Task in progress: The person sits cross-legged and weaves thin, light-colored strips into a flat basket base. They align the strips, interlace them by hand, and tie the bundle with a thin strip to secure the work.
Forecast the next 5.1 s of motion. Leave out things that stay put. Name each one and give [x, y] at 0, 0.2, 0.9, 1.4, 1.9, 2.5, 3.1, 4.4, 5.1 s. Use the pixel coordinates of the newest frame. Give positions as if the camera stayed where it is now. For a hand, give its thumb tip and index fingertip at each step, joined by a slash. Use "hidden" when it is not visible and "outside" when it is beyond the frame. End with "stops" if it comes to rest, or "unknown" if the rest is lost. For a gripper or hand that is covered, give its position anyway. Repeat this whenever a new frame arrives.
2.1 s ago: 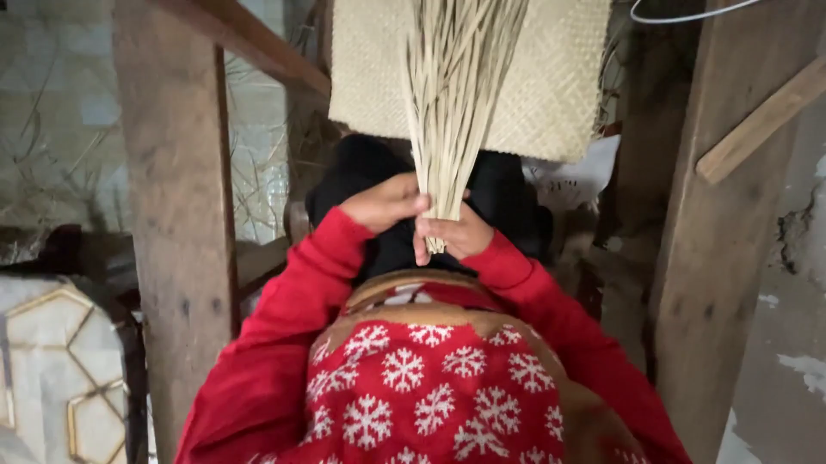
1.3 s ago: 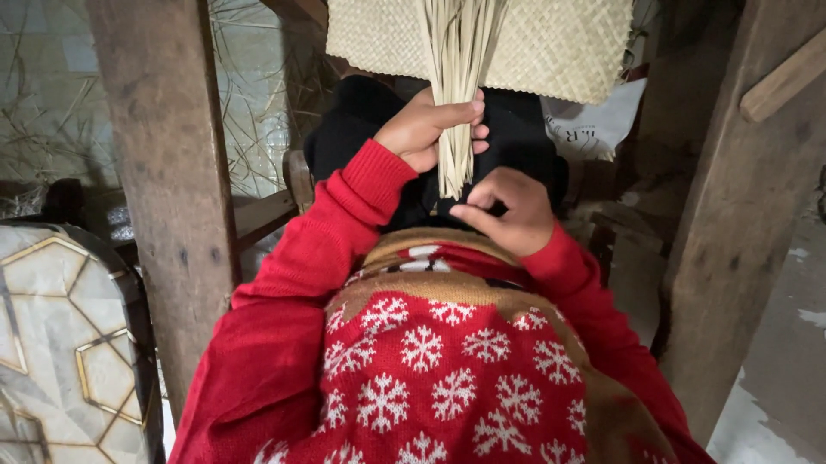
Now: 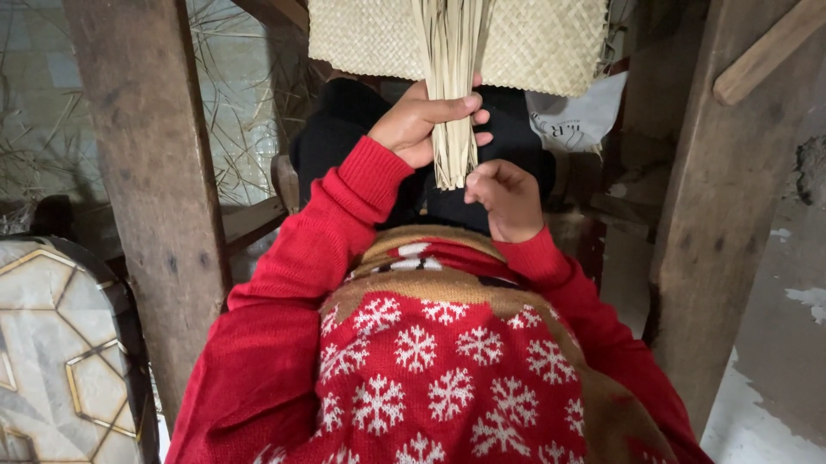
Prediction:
bundle of thin pale weaving strips: [450, 64] [452, 64] [448, 59] [446, 56] [454, 46] [441, 57] [440, 65] [441, 63] [442, 57]
left hand: [479, 105]/[481, 83] [477, 105]/[483, 86] [472, 90]/[479, 77] [478, 86]/[471, 73] [490, 97]/[472, 85] [462, 113]/[466, 107] [462, 115]/[459, 99] [465, 111]/[458, 94] [463, 107]/[461, 90]
right hand: [471, 177]/[475, 192] [481, 173]/[483, 179] [471, 179]/[492, 166] [448, 188]/[476, 185] [466, 162]/[471, 182] [476, 107]/[476, 108] [456, 151]/[472, 165] [479, 178]/[476, 185] [450, 176]/[458, 159]

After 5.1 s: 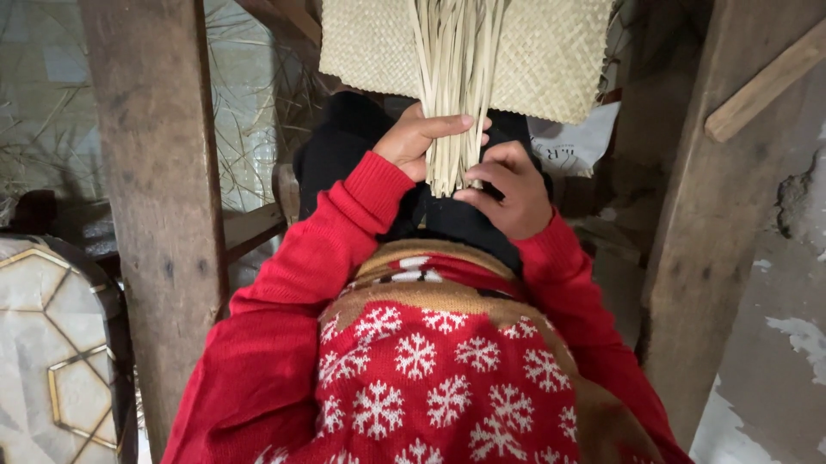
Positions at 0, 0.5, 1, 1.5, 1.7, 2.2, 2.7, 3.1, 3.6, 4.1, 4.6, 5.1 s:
bundle of thin pale weaving strips: [456, 75] [452, 62] [454, 58] [458, 60] [454, 62] [451, 62] [449, 64] [453, 61] [457, 61] [461, 63] stops
left hand: [474, 124]/[471, 107] [473, 119]/[472, 107] [469, 114]/[471, 104] [480, 111]/[474, 103] [480, 113]/[473, 105] [480, 112]/[464, 102] [474, 103]/[471, 102] [476, 91]/[478, 99] [477, 101]/[471, 98] [477, 104]/[476, 101] [479, 108]/[475, 102] [483, 112]/[476, 105]
right hand: [458, 189]/[466, 173] [466, 175]/[472, 167] [465, 172]/[468, 163] [472, 162]/[470, 167] [473, 173]/[470, 178] [463, 173]/[459, 158] [463, 178]/[469, 159] [458, 178]/[479, 149] [456, 175]/[460, 156] [466, 172]/[466, 155] [466, 172]/[474, 173] [467, 160]/[480, 172]

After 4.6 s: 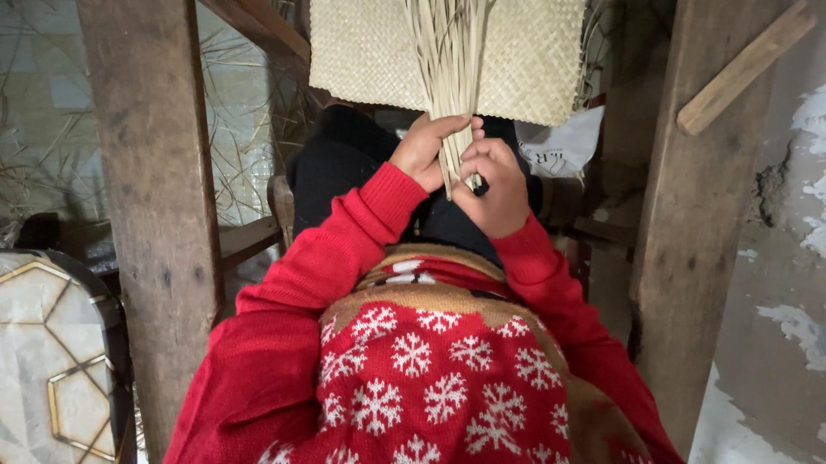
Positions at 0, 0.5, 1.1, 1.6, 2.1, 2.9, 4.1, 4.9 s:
bundle of thin pale weaving strips: [449, 75] [451, 74] [453, 70] [454, 67] [457, 64] outside outside [453, 79]
left hand: [467, 118]/[464, 113] [472, 122]/[465, 115] [478, 103]/[479, 98] [480, 101]/[483, 96] [479, 101]/[480, 101] [459, 126]/[450, 122] [485, 159]/[487, 152] [485, 106]/[481, 120]
right hand: [457, 178]/[465, 179] [458, 167]/[470, 178] [504, 201]/[506, 158] [484, 195]/[483, 142] [504, 125]/[490, 130] [414, 157]/[420, 164] [492, 183]/[503, 174] [514, 252]/[482, 197]

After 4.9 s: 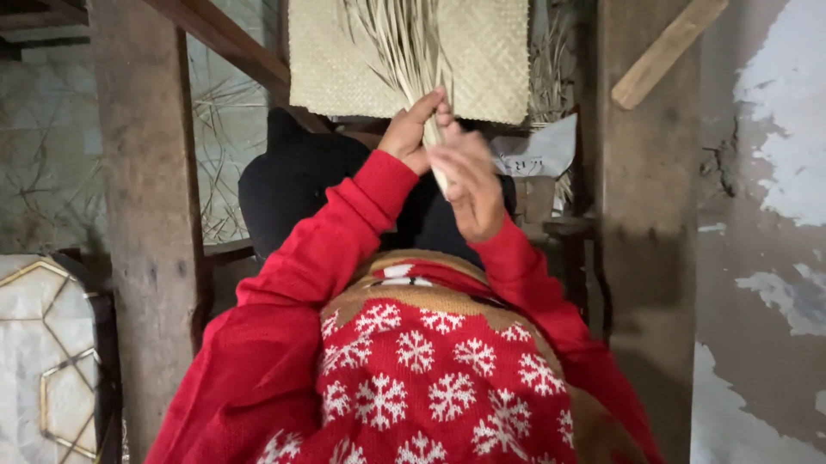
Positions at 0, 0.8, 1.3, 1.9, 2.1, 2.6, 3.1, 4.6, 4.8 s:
bundle of thin pale weaving strips: [414, 71] [414, 35] [406, 49] [434, 25] [452, 36] [441, 48] [443, 55] [414, 43] [408, 37]
left hand: [444, 91]/[442, 104] [454, 115]/[446, 123] [423, 22]/[398, 18] outside [375, 11]/[356, 10] [481, 148]/[480, 145] [488, 132]/[484, 144] [446, 55]/[444, 62] [438, 41]/[440, 56]
right hand: [463, 191]/[437, 153] [429, 170]/[427, 171] [443, 202]/[442, 187] [476, 200]/[470, 176] [482, 195]/[474, 178] [448, 219]/[445, 210] [450, 217]/[456, 220] [529, 113]/[498, 121] [471, 150]/[498, 127]

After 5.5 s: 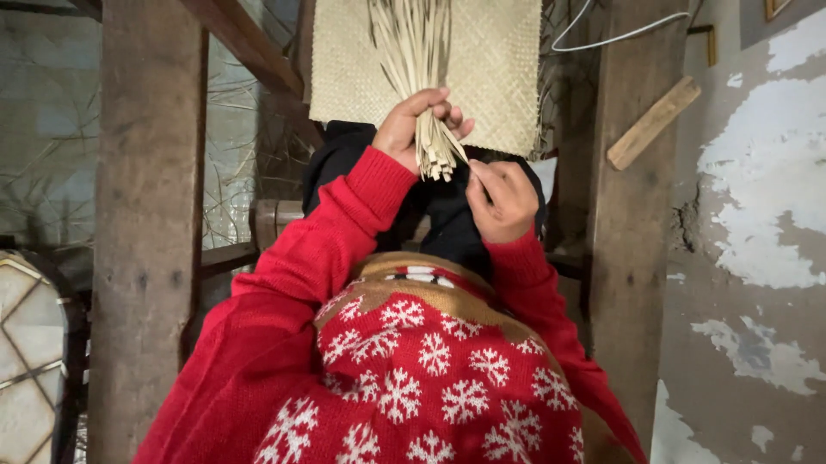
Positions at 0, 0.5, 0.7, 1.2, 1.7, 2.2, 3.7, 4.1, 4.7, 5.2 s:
bundle of thin pale weaving strips: [419, 67] [422, 95] [425, 105] [422, 114] [417, 89] [425, 119] [405, 129] [406, 129] [403, 135] [406, 137]
left hand: [448, 92]/[434, 100] [452, 152]/[454, 137] [451, 169]/[455, 149] [449, 165]/[455, 154] [450, 184]/[443, 179] [459, 207]/[457, 189] [426, 190]/[422, 192] [429, 185]/[420, 184] [429, 187]/[424, 183] [431, 193]/[425, 187]
right hand: [478, 168]/[472, 163] [475, 185]/[467, 181] [458, 200]/[456, 197] [449, 207]/[444, 199] [429, 199]/[415, 203] [410, 225]/[415, 233] [559, 195]/[570, 188] [442, 158]/[436, 159] [447, 154]/[447, 147] [438, 165]/[452, 149]

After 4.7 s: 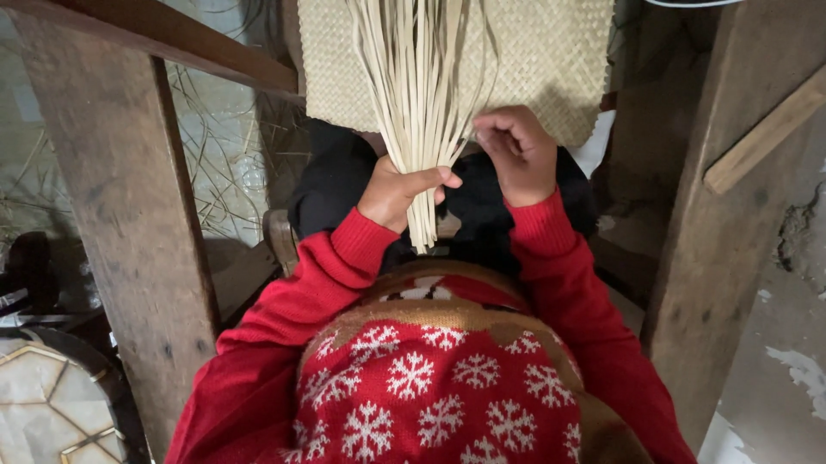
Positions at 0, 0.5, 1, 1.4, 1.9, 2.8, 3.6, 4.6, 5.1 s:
bundle of thin pale weaving strips: [418, 103] [422, 106] [418, 105] [408, 103] [404, 102] [395, 103] [394, 105] [387, 72] [413, 77]
left hand: [453, 172]/[446, 163] [456, 179]/[448, 169] [449, 166]/[445, 158] [447, 160]/[442, 150] [438, 154]/[438, 146] [439, 133]/[434, 137] [426, 119]/[426, 116] [424, 111]/[432, 114] [453, 156]/[459, 149]
right hand: [476, 130]/[476, 121] [463, 140]/[482, 119] [463, 144]/[485, 113] [466, 136]/[462, 122] [447, 156]/[446, 160] [460, 213]/[457, 215] [463, 217]/[455, 201] [471, 218]/[480, 196] [454, 212]/[448, 222]

